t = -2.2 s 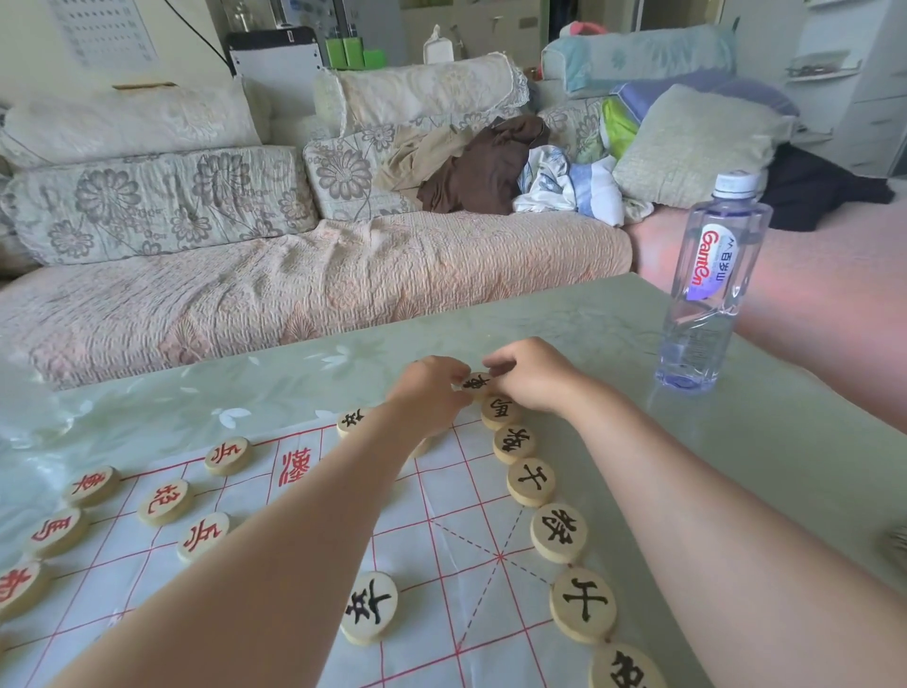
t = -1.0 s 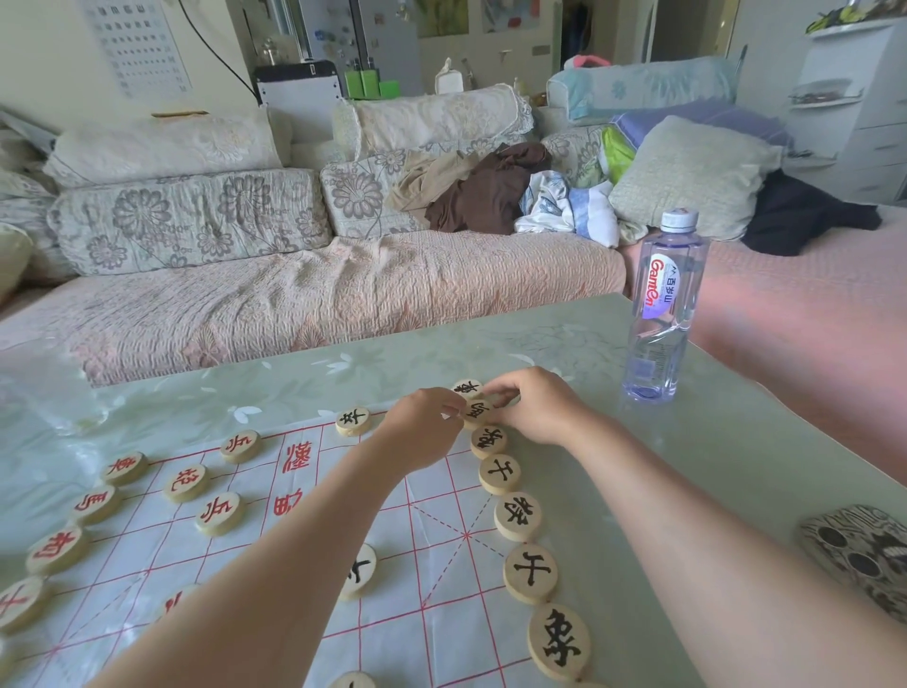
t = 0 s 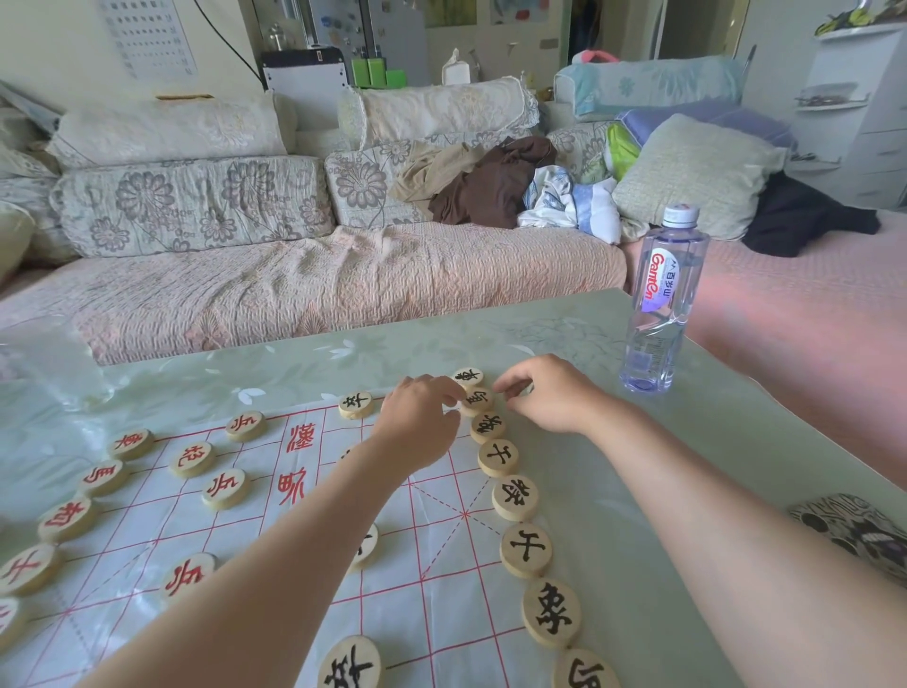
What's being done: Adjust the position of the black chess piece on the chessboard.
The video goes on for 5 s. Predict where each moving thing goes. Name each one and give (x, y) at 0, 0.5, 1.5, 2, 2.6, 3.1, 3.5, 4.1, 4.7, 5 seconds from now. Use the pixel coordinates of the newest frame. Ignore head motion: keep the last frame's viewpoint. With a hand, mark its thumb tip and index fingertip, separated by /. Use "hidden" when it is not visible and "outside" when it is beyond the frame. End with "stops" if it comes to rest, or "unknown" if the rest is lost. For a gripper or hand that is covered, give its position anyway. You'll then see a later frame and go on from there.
left hand: (451, 407)/(464, 390) (469, 423)/(482, 415) (485, 466)/(494, 445) (492, 496)/(499, 484) (495, 496)/(507, 492) (497, 498)/(509, 483) (492, 505)/(505, 485) (496, 512)/(492, 474) (506, 554)/(510, 548) (500, 550)/(507, 513)
right hand: (512, 398)/(491, 390) (497, 428)/(488, 410) (510, 464)/(506, 448) (556, 485)/(529, 472) (546, 492)/(522, 473) (525, 510)/(510, 478) (521, 510)/(510, 472) (537, 509)/(518, 472) (547, 551)/(521, 521) (545, 558)/(530, 526)

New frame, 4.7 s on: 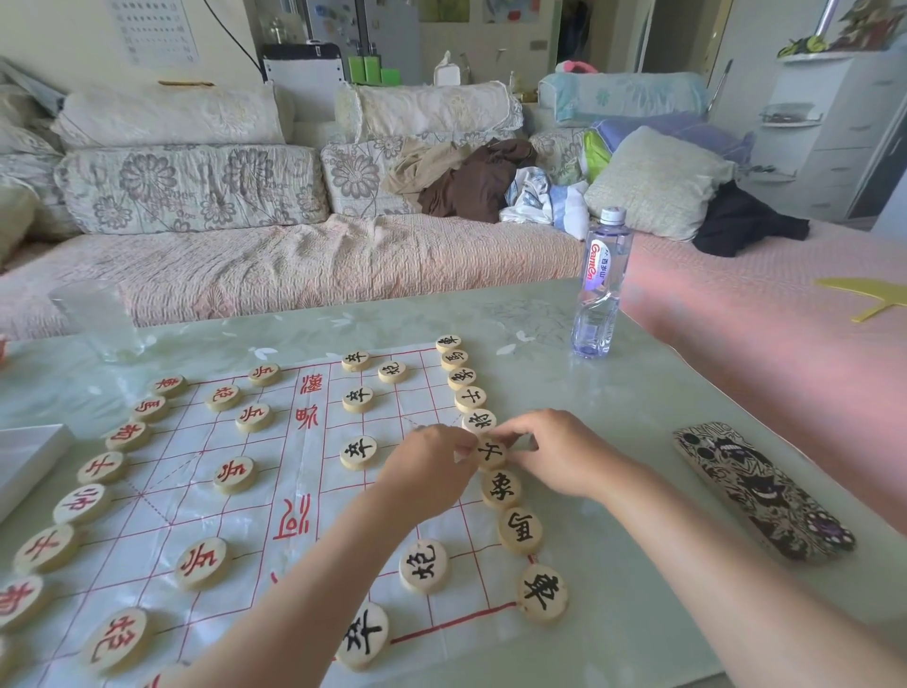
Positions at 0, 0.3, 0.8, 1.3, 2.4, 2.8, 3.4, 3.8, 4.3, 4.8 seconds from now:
left hand: (470, 451)/(474, 451) (466, 450)/(473, 429) (475, 454)/(480, 437) (480, 459)/(478, 433) (491, 498)/(494, 470) (502, 498)/(495, 468) (507, 494)/(487, 465) (508, 494)/(494, 468) (506, 499)/(490, 462) (510, 530)/(502, 507)
right hand: (500, 454)/(483, 435) (499, 457)/(489, 437) (495, 459)/(484, 438) (493, 459)/(486, 443) (502, 485)/(512, 473) (507, 489)/(515, 478) (517, 481)/(502, 466) (519, 499)/(507, 475) (511, 498)/(500, 474) (555, 521)/(536, 502)

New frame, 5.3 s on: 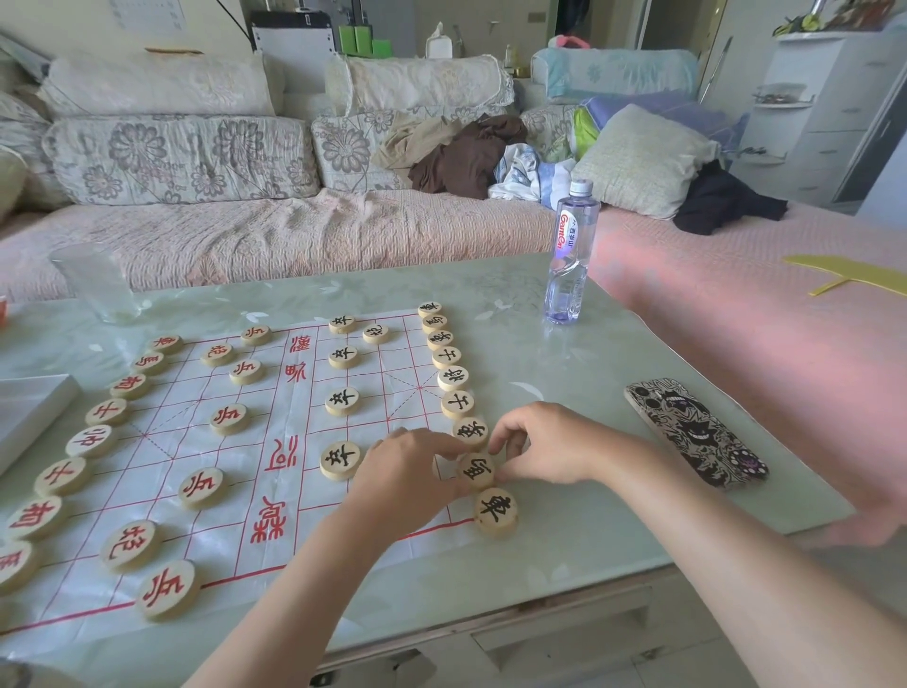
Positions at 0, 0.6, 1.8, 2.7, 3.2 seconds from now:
left hand: (476, 477)/(475, 443) (479, 479)/(476, 441) (496, 525)/(490, 498) (507, 548)/(499, 500) (488, 525)/(488, 489)
right hand: (488, 477)/(491, 454) (494, 476)/(491, 450) (515, 527)/(501, 503) (511, 556)/(501, 506) (495, 539)/(505, 491)

